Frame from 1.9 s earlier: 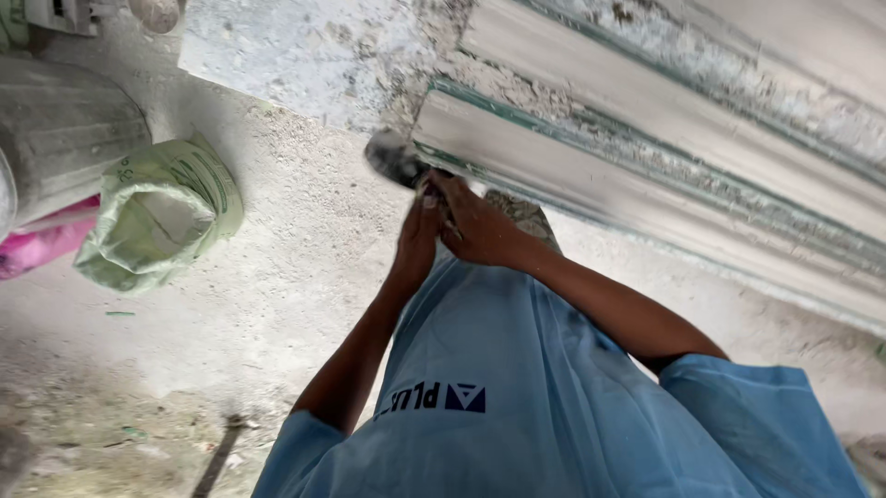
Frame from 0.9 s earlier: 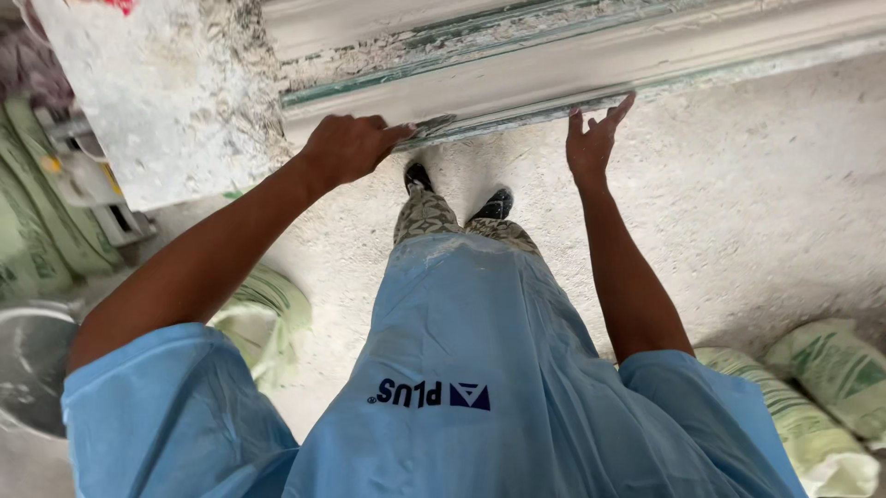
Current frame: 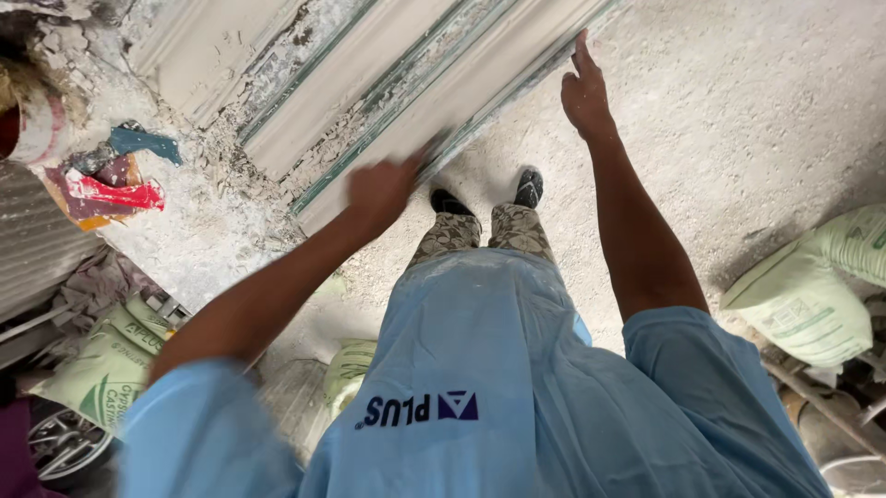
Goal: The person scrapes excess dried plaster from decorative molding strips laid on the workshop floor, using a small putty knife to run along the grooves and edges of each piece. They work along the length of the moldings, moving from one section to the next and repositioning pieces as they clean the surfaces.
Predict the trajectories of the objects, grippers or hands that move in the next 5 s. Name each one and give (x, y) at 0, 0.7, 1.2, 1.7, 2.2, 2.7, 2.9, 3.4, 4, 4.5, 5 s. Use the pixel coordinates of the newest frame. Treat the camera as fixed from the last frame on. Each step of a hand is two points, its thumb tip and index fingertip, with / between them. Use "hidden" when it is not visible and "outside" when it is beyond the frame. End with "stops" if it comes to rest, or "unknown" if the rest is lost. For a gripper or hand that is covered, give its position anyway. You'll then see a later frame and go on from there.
small putty knife: (421, 156) (526, 56) (431, 163) (511, 89) (530, 60) (558, 21) (542, 46) outside outside outside outside
left hand: (416, 182)/(435, 138) (492, 68)/(499, 57) (411, 188)/(422, 159) (501, 124)/(515, 90) (514, 84)/(511, 63) (529, 40)/(536, 29) (541, 60)/(546, 38) outside outside outside outside
right hand: (567, 74)/(583, 25) (558, 78)/(563, 31) outside outside outside outside outside outside outside outside outside

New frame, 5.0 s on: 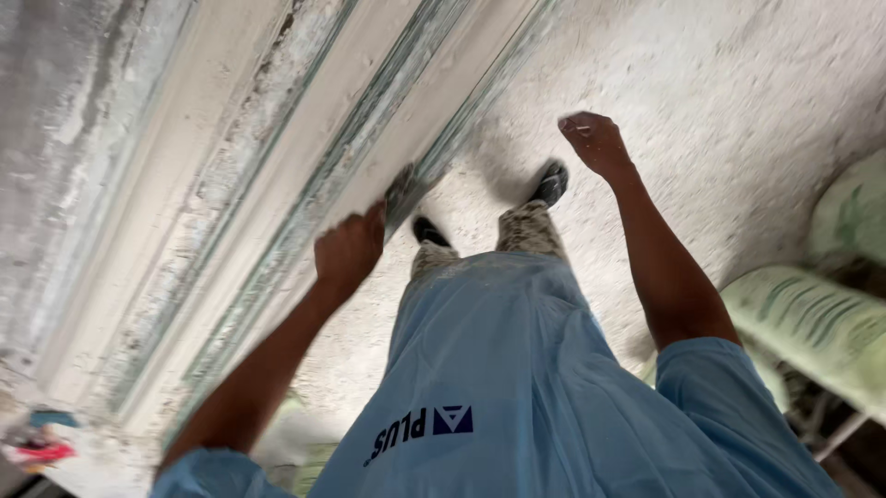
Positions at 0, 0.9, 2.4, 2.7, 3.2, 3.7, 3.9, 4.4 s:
small putty knife: (393, 202) (482, 86) (502, 43) outside outside outside outside outside
left hand: (389, 214)/(392, 183) (471, 119)/(468, 98) (493, 62)/(494, 29) outside outside outside outside outside
right hand: (549, 115)/(561, 113) outside outside outside outside outside outside outside

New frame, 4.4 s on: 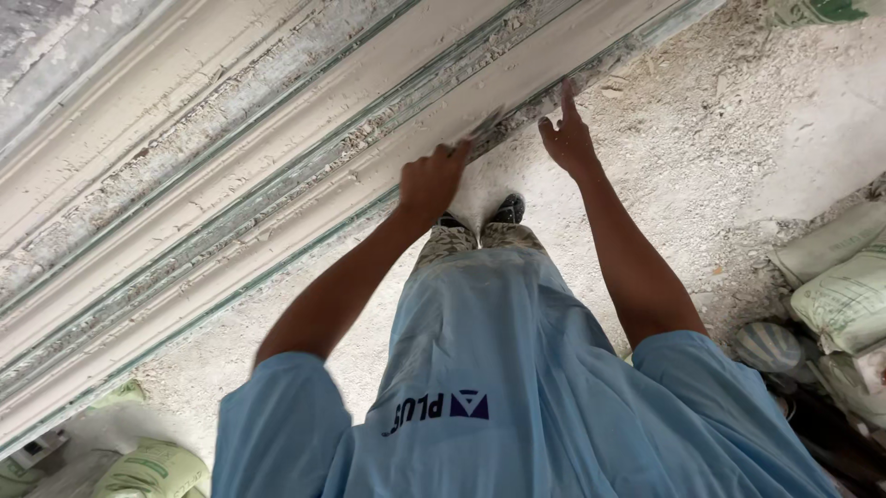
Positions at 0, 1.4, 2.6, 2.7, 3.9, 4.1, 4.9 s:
small putty knife: (475, 136) (501, 135) (628, 19) (589, 56) (615, 56) (587, 70) (619, 45)
left hand: (456, 161)/(466, 135) (494, 156)/(497, 130) (616, 29)/(612, 28) (567, 71)/(574, 57) (591, 78)/(587, 74) (578, 80)/(578, 67) (624, 50)/(626, 33)
right hand: (535, 110)/(570, 55) (578, 182)/(578, 179) outside outside outside outside outside

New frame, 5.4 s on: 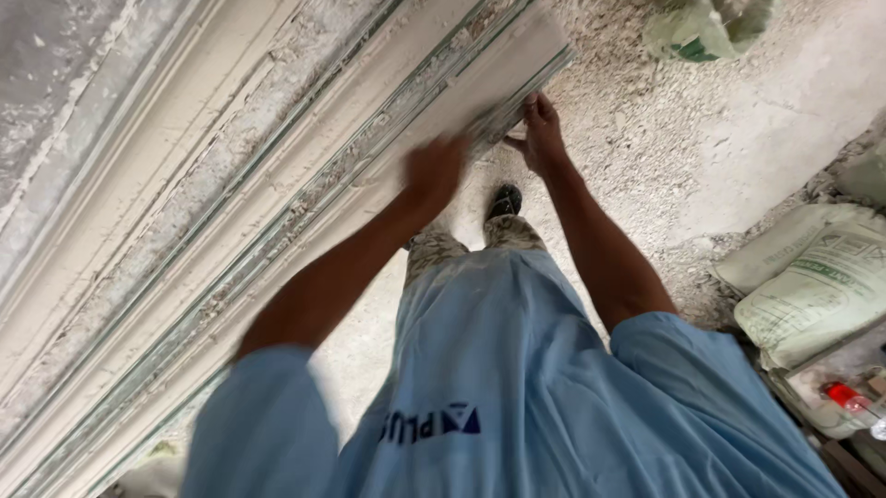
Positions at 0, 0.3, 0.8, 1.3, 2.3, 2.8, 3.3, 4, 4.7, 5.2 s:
small putty knife: (473, 136) (445, 159) (492, 120) (436, 178) (459, 163) (388, 263) (315, 356) (210, 445) (116, 425) (95, 456)
left hand: (461, 150)/(464, 138) (444, 167)/(454, 147) (500, 117)/(502, 98) (413, 192)/(431, 159) (454, 185)/(448, 160) (406, 286)/(380, 274) (329, 367)/(308, 361) (223, 452)/(211, 446) (121, 425)/(111, 424) (109, 450)/(106, 453)
right hand: (528, 72)/(514, 65) (520, 78)/(504, 81) (521, 74)/(505, 79) (514, 72)/(505, 81) (524, 129)/(522, 116) (459, 223)/(458, 216) (335, 320)/(352, 309) (229, 445)/(218, 424) (118, 439)/(108, 420) (86, 477)/(83, 459)

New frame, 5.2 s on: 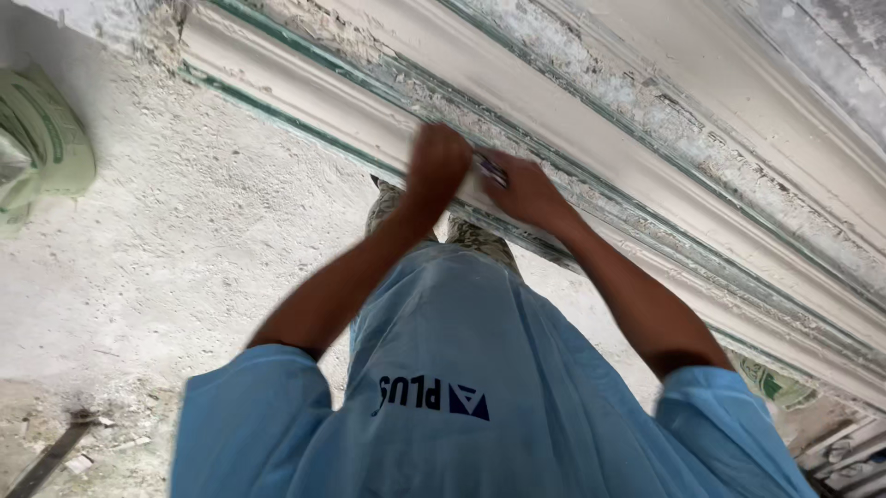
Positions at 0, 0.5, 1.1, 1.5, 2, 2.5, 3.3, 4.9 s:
small putty knife: (479, 160) (383, 120) (377, 67) (306, 42) (436, 126) (521, 187) (492, 166) hidden
left hand: (454, 152)/(453, 153) (348, 131)/(347, 92) (358, 110)/(363, 82) (270, 34)/(294, 26) (414, 136)/(437, 122) (483, 184)/(522, 190) (475, 172)/(503, 176) unknown
right hand: (487, 186)/(481, 152) (386, 137)/(371, 90) (433, 216)/(443, 167) (594, 292)/(613, 287) (604, 267)/(648, 284) (577, 262)/(637, 286) (622, 276)/(678, 299) (626, 262)/(685, 291)

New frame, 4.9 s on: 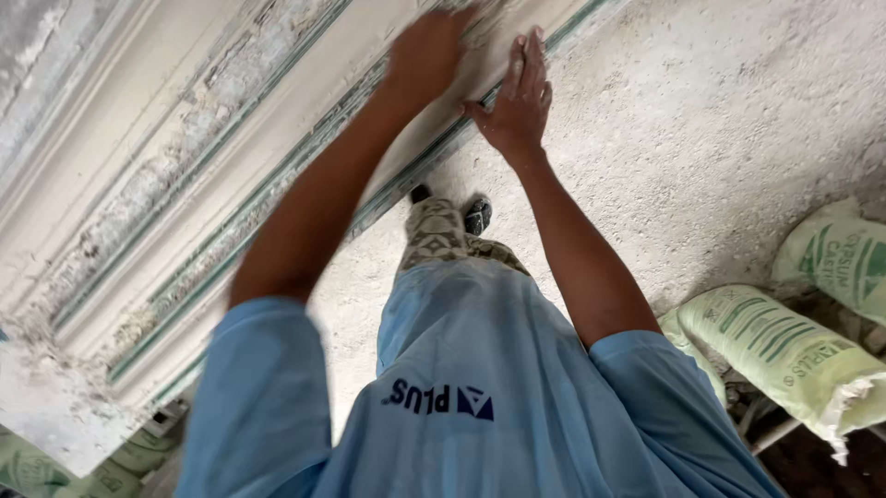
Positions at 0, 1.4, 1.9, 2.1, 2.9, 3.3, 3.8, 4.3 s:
right hand: (451, 101)/(523, 24) outside outside outside outside outside outside outside

